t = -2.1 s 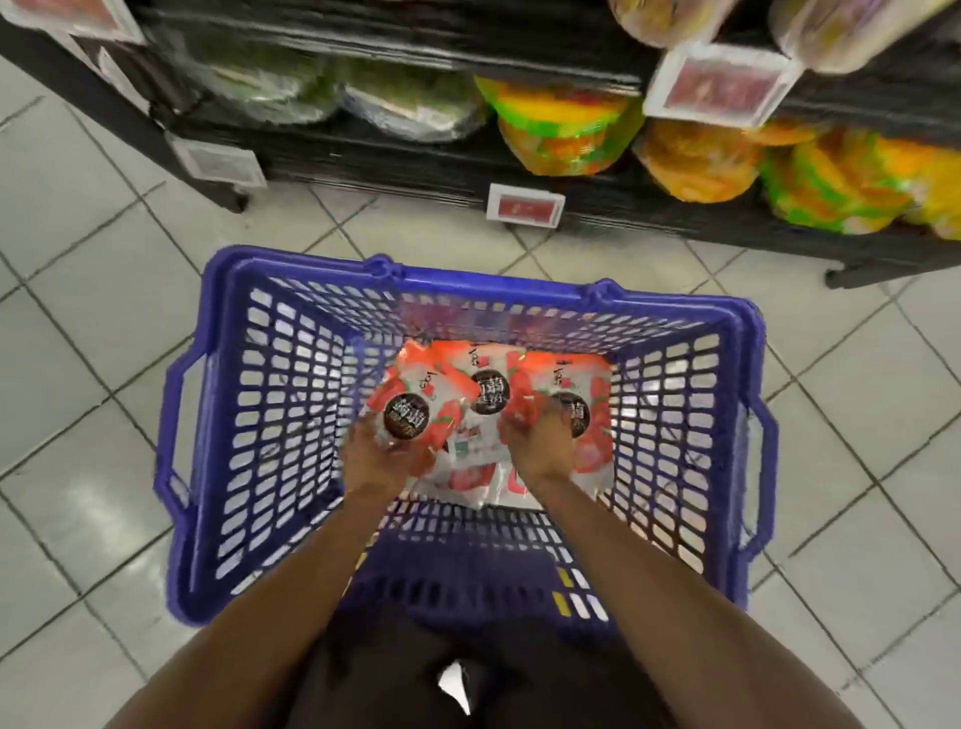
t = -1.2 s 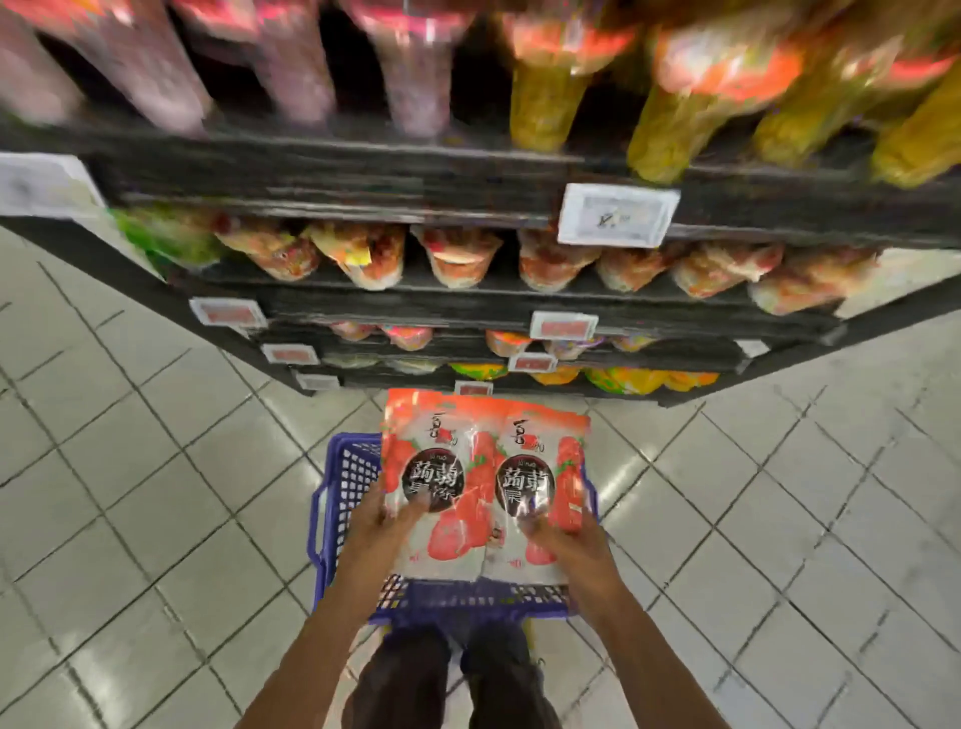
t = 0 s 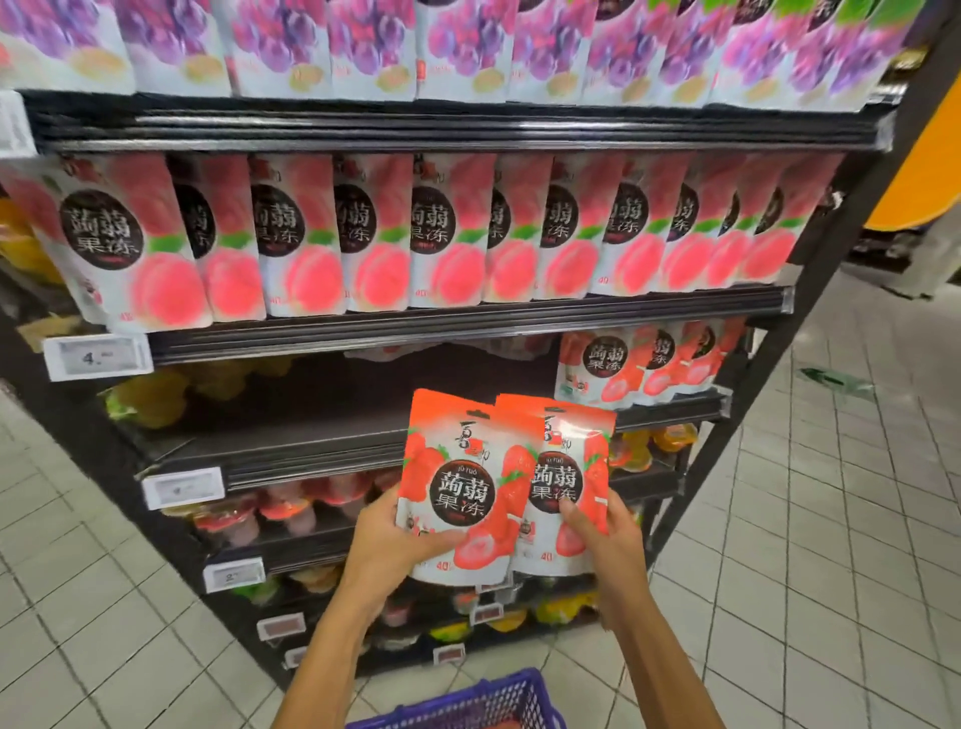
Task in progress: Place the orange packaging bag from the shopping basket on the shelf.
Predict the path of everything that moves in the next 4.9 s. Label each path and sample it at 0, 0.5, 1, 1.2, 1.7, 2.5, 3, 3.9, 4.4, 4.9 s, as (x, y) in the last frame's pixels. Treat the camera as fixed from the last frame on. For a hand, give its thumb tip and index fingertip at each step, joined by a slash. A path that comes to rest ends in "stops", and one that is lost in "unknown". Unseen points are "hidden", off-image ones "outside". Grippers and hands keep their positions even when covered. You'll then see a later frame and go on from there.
orange strawberry jelly pouch: (559, 486) (594, 431) (582, 394) (570, 385) (561, 382) (551, 378) (562, 369) stops
orange strawberry jelly pouch: (461, 489) (508, 441) (494, 436) (487, 435) (480, 421) (480, 416) (489, 416) (507, 403) (511, 381) (508, 382)
left hand: (466, 542)/(447, 493) (521, 481)/(497, 446) (508, 472)/(483, 447) (500, 472)/(476, 448) (495, 455)/(468, 431) (496, 447)/(466, 424) (503, 445)/(477, 424) (496, 406)/(451, 386) (520, 412)/(494, 371) (515, 425)/(484, 380)
right hand: (559, 500)/(571, 481) (593, 443)/(598, 425) (590, 395)/(591, 384) (579, 380)/(580, 370) (564, 387)/(574, 370) (565, 389)/(577, 386) (573, 390)/(582, 386) (527, 404)/(521, 395) (536, 380)/(529, 383) (536, 404)/(537, 390)

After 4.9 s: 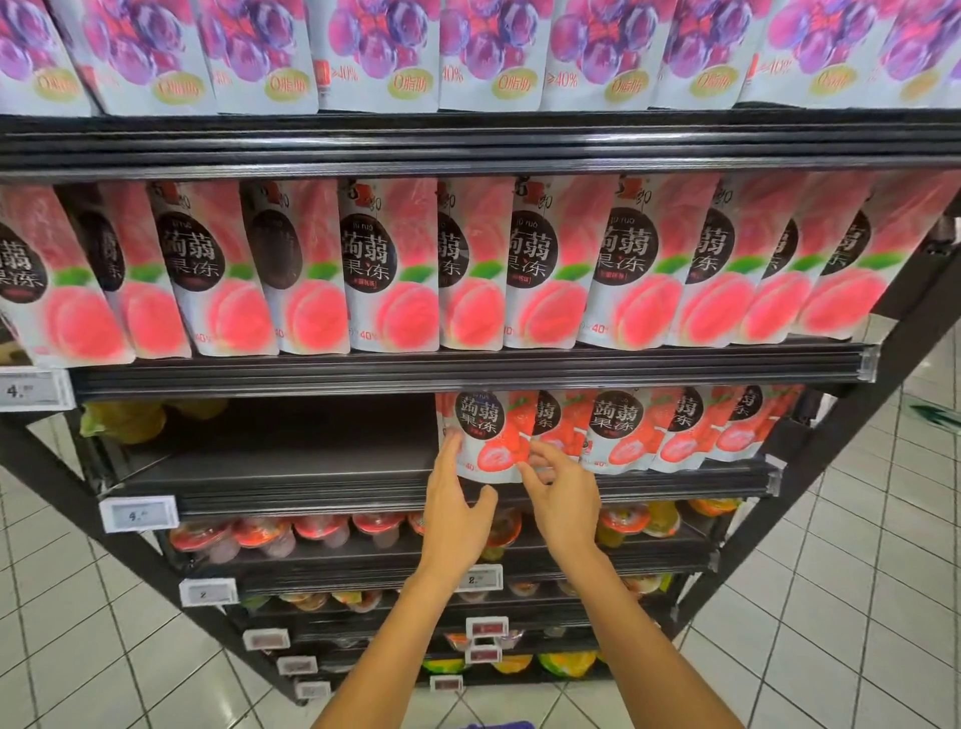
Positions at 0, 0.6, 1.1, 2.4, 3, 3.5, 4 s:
orange strawberry jelly pouch: hidden hidden outside outside outside (412, 666) (383, 584)
orange strawberry jelly pouch: hidden hidden outside outside outside (312, 661) (227, 594)
left hand: (488, 487)/(458, 429) (486, 488)/(456, 427) (422, 591)/(426, 569) outside outside (315, 676)/(312, 672) (264, 593)/(266, 583)
right hand: (519, 462)/(525, 443) (525, 460)/(524, 453) (504, 573)/(513, 550) outside outside (418, 696)/(438, 680) (414, 588)/(426, 582)

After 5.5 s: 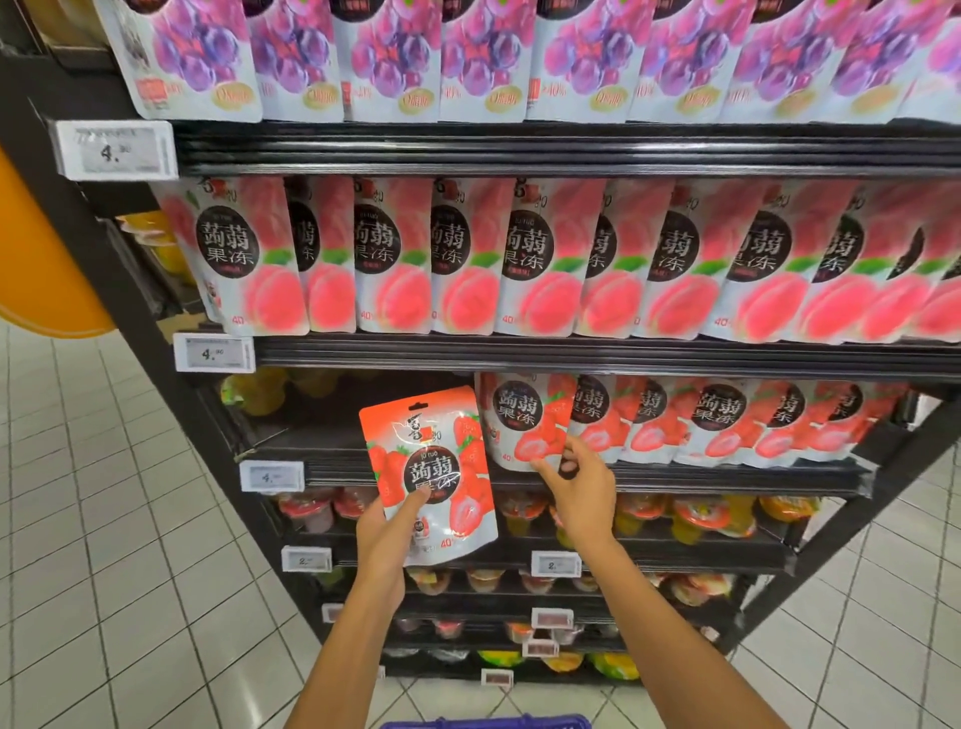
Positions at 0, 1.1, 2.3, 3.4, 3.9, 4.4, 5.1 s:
orange strawberry jelly pouch: (429, 473) (453, 462) (472, 416) hidden hidden hidden (479, 414)
orange strawberry jelly pouch: outside outside outside outside outside outside (537, 694)
orange strawberry jelly pouch: outside outside outside outside outside outside (472, 692)
left hand: (427, 489)/(421, 482) (446, 472)/(442, 463) (463, 450)/(444, 418) outside outside outside (469, 715)/(467, 704)
right hand: (533, 458)/(547, 442) (473, 478)/(478, 463) (508, 453)/(503, 443) outside outside outside (536, 679)/(523, 707)

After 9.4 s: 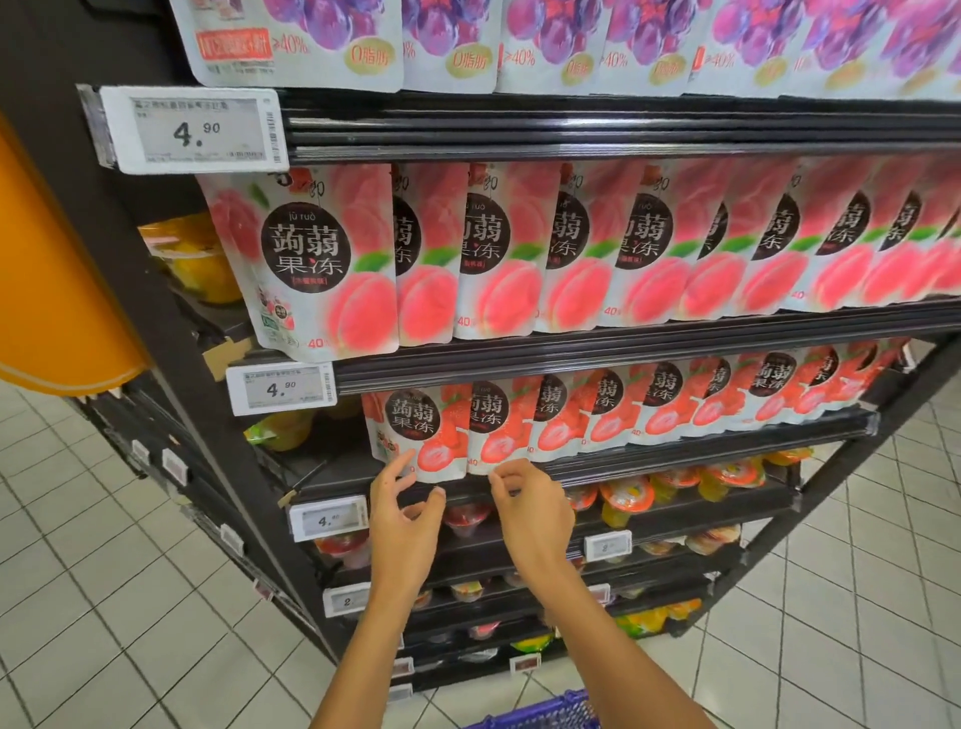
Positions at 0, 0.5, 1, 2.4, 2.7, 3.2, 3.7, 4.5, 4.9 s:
left hand: (438, 487)/(413, 449) (536, 487)/(537, 448) (580, 479)/(574, 439) (691, 464)/(683, 417) (715, 417)/(725, 383) (741, 305)/(755, 262) (766, 304)/(785, 259) (814, 321)/(841, 267) (821, 317)/(849, 264)
right hand: (497, 471)/(498, 473) (593, 429)/(597, 428) (606, 422)/(601, 426) (702, 407)/(702, 410) (759, 374)/(741, 386) (745, 261)/(736, 269) (812, 251)/(820, 249) (874, 259)/(858, 263) (903, 258)/(899, 256)

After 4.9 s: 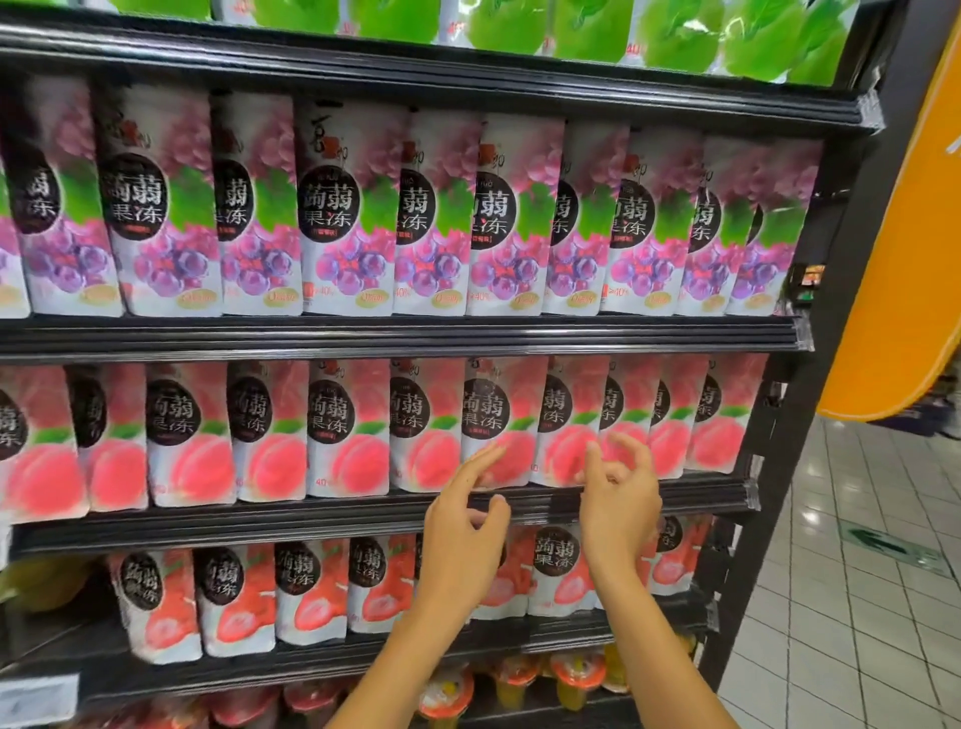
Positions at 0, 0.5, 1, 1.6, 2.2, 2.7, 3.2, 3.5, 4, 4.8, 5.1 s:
left hand: (502, 496)/(512, 445) (277, 502)/(278, 459) (266, 510)/(270, 459) (164, 496)/(146, 451) (99, 506)/(93, 453) (114, 515)/(118, 461) outside (3, 504)/outside (27, 510)/(25, 457) outside outside
right hand: (597, 437)/(604, 434) (343, 456)/(345, 455) (323, 444)/(320, 452) (224, 450)/(228, 454) (133, 450)/(155, 442) (170, 448)/(178, 460) (59, 445)/(68, 455) (84, 444)/(91, 458) (93, 460)/(103, 460) (289, 693)/(282, 706) outside

